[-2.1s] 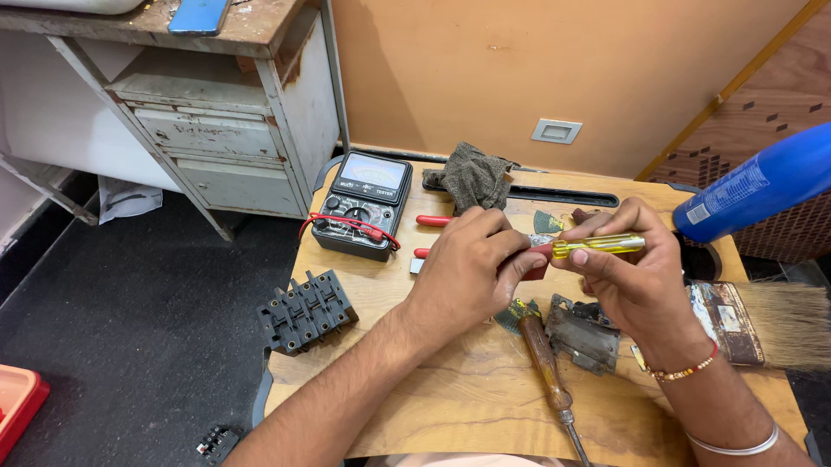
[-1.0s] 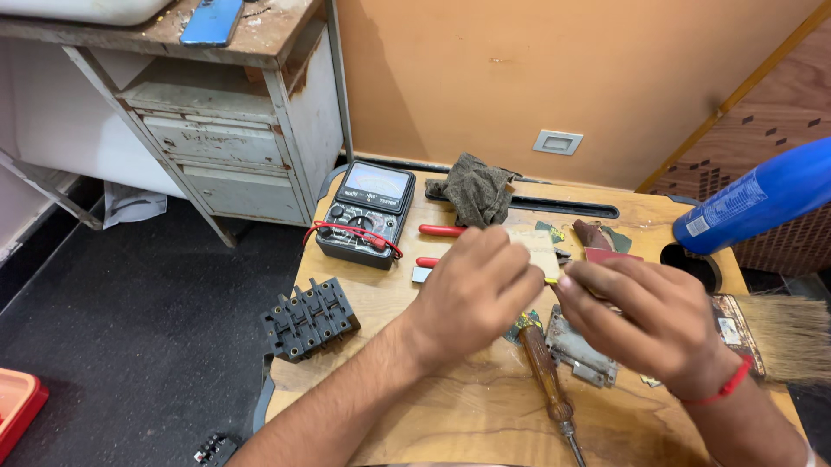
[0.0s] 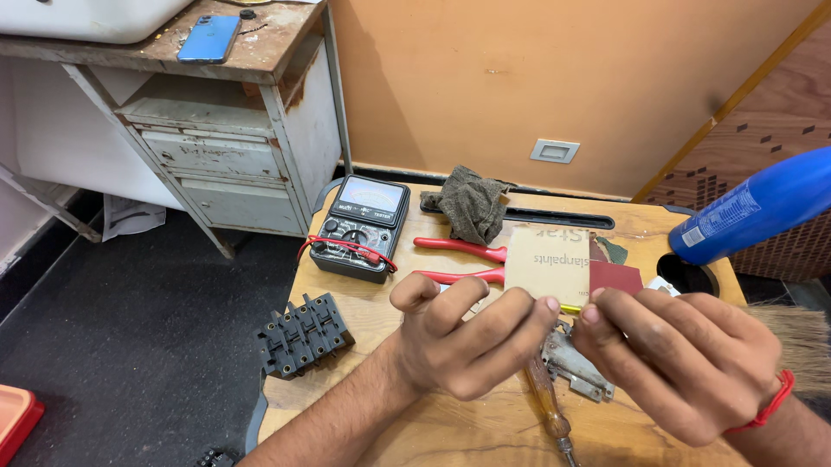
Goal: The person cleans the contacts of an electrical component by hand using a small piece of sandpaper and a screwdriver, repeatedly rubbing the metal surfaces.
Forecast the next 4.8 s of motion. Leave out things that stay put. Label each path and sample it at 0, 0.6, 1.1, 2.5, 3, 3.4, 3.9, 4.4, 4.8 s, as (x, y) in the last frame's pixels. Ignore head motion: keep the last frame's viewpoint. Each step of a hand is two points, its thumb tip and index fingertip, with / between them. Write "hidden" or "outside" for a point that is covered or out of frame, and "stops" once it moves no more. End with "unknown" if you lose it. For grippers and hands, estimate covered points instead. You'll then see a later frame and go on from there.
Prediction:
yellow tester screwdriver: (569, 309) hidden hidden hidden (567, 278) stops
small piece of red sandpaper: (548, 265) (545, 277) hidden (547, 265) (545, 249) (547, 246) (543, 247) (542, 249) (543, 239)
left hand: (528, 313)/(544, 306) (531, 270)/(525, 262) (525, 279)/(519, 275) (517, 285)/(513, 272) (525, 277)/(521, 271) (536, 281)/(529, 281) (518, 261)/(510, 255) (507, 277)/(501, 271) (509, 282)/(526, 265)
right hand: (589, 315)/(596, 307) (564, 280)/(573, 265) (552, 272)/(564, 271) (558, 269)/(566, 262) (556, 288)/(568, 269) (561, 287)/(562, 265) (555, 272)/(561, 266) (559, 268)/(561, 265) (557, 271)/(562, 258)

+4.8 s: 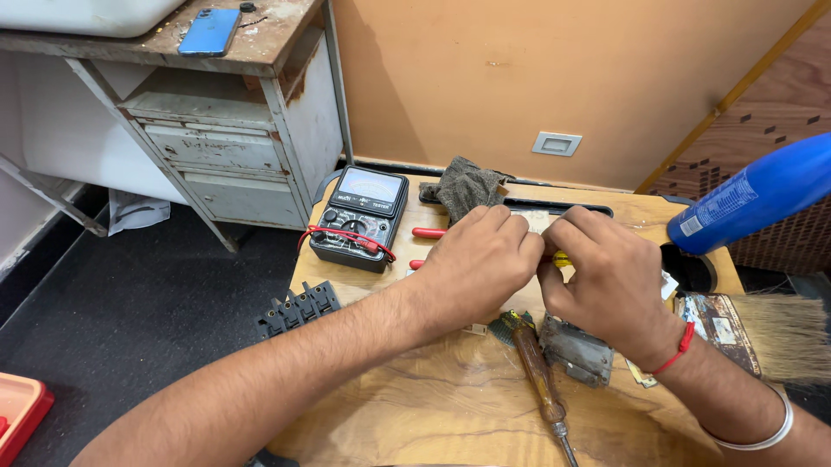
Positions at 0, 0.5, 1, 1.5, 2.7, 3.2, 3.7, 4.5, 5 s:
yellow tester screwdriver: (561, 259) (555, 261) (557, 260) (558, 258) hidden (548, 268) (548, 272) (556, 269) (556, 270)
small piece of red sandpaper: (535, 227) (534, 227) (531, 262) (533, 257) (526, 262) (529, 265) (531, 269) stops
left hand: (502, 269)/(519, 252) (512, 264)/(512, 260) (503, 270)/(500, 261) (499, 262)/(492, 256) (491, 269)/(490, 258) (496, 274)/(492, 264) (495, 280)/(490, 269) (506, 273)/(504, 254) (499, 288)/(500, 273)
right hand: (549, 258)/(554, 244) (544, 268)/(556, 258) (542, 263)/(546, 253) (537, 268)/(551, 248) (535, 272)/(544, 265) (532, 276)/(542, 260) (534, 279)/(550, 265) (541, 277)/(557, 268) (544, 278)/(548, 261)

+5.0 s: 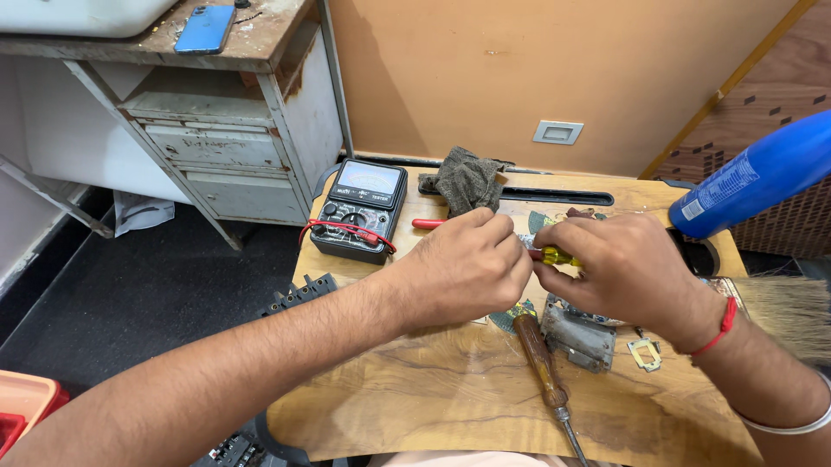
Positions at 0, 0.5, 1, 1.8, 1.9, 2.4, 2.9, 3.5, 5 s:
yellow tester screwdriver: (553, 256) (552, 248) (556, 255) (562, 265) (571, 267) (570, 327) (562, 309) (529, 344) (518, 336)
small piece of red sandpaper: (532, 254) (535, 244) (536, 241) (533, 259) (536, 266) (543, 296) (526, 260) (495, 297) (496, 293)
grey metal contact assembly: (442, 317) (442, 317) (442, 317) (442, 317) (442, 317) (442, 317) (448, 308) (473, 303) (464, 286)
left hand: (496, 275)/(497, 261) (502, 262)/(499, 246) (499, 251)/(501, 241) (529, 272)/(506, 264) (514, 273)/(519, 264) (516, 292)/(543, 277) (444, 337)/(435, 274) (480, 326)/(469, 282) (480, 307)/(461, 264)
right hand: (541, 264)/(545, 247) (543, 254)/(550, 237) (550, 249)/(573, 249) (546, 275)/(561, 270) (555, 275)/(541, 286) (559, 288)/(540, 305) (549, 280)/(550, 295) (517, 324)/(522, 344) (514, 322)/(517, 336)

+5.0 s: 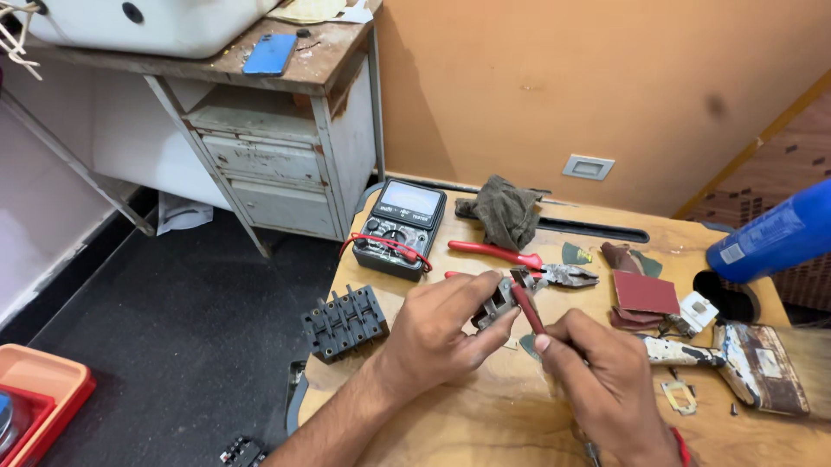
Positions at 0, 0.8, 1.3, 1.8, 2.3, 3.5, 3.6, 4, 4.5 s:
yellow tester screwdriver: (547, 353) (551, 353) (606, 328) (566, 345) (588, 322) (572, 348) (583, 323) (574, 332) (595, 319)
small piece of red sandpaper: (527, 309) (538, 298) (604, 264) (564, 279) (585, 269) (570, 279) (583, 256) (571, 269) (598, 249)
grey metal contact assembly: (501, 298) (515, 311) (520, 302) (529, 293) (538, 300) (537, 267) (543, 271) (543, 269) (555, 270)
left hand: (513, 320)/(499, 277) (527, 332)/(517, 288) (522, 326)/(518, 278) (548, 304)/(530, 282) (506, 265)/(556, 276) (541, 256)/(566, 249) (548, 262)/(573, 256) (542, 259)/(569, 249) (536, 254)/(563, 250)
right hand: (543, 338)/(545, 353) (554, 330)/(556, 344) (610, 298)/(608, 303) (569, 314)/(563, 316) (584, 300)/(593, 308) (571, 309)/(573, 328) (586, 289)/(584, 307) (574, 301)/(572, 315) (596, 280)/(596, 294)

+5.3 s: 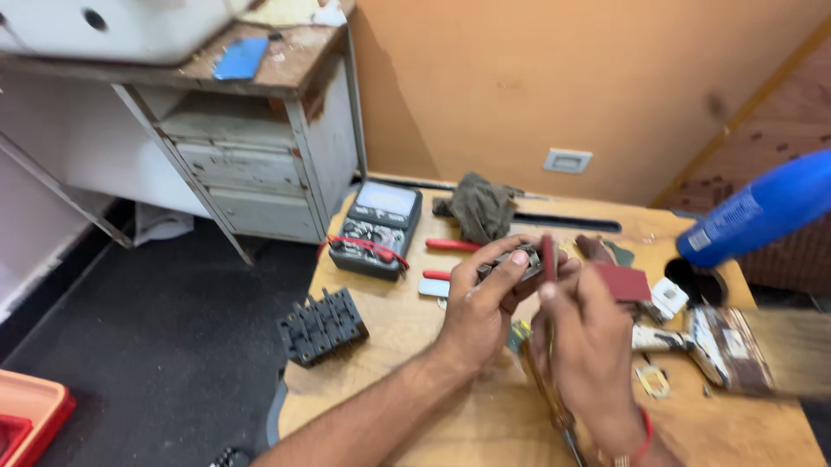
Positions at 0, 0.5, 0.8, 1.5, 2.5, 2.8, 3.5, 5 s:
yellow tester screwdriver: (551, 324) (545, 330) (543, 322) (558, 343) (523, 328) (519, 322) (510, 338) (520, 330)
small piece of red sandpaper: (548, 259) (545, 267) (544, 257) (551, 277) (522, 260) (519, 257) (511, 278) (517, 272)
grey metal contact assembly: (515, 266) (513, 268) (511, 267) (509, 269) (497, 293) (498, 291) (495, 281) (490, 282)
left hand: (517, 257)/(540, 246) (515, 259)/(539, 250) (512, 258)/(533, 251) (472, 243)/(519, 247) (475, 247)/(523, 246) (489, 257)/(519, 250) (483, 250)/(505, 253) (480, 257)/(505, 260)
right hand: (549, 289)/(551, 306) (543, 292)/(541, 302) (543, 284)/(544, 303) (558, 310)/(561, 323) (525, 290)/(524, 293) (521, 289)/(525, 295) (510, 306)/(517, 321) (520, 299)/(517, 298)

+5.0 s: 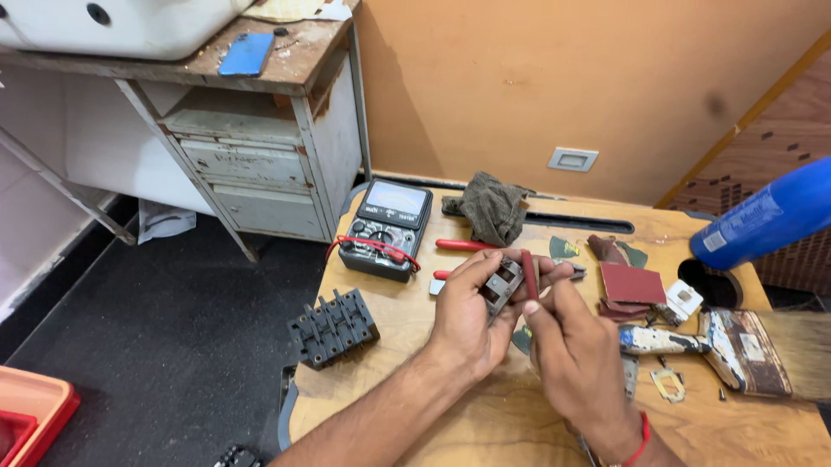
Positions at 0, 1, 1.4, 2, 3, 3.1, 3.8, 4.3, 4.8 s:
yellow tester screwdriver: (534, 335) (539, 323) (538, 341) (533, 335) (534, 332) (553, 327) (525, 328) (537, 345) (529, 335)
small piece of red sandpaper: (530, 275) (542, 259) (532, 279) (531, 272) (528, 269) (546, 265) (525, 265) (519, 301) (513, 287)
left hand: (491, 259)/(517, 263) (505, 261)/(527, 263) (494, 264)/(516, 265) (503, 262)/(525, 265) (496, 261)/(522, 257) (493, 258)/(516, 261) (499, 258)/(521, 258) (491, 250)/(520, 263) (472, 232)/(520, 270)
right hand: (533, 302)/(530, 302) (544, 289)/(546, 301) (539, 312)/(535, 320) (533, 303)/(537, 308) (532, 300)/(535, 312) (557, 297)/(550, 305) (524, 291)/(527, 292) (526, 330)/(529, 327) (519, 318)/(534, 318)

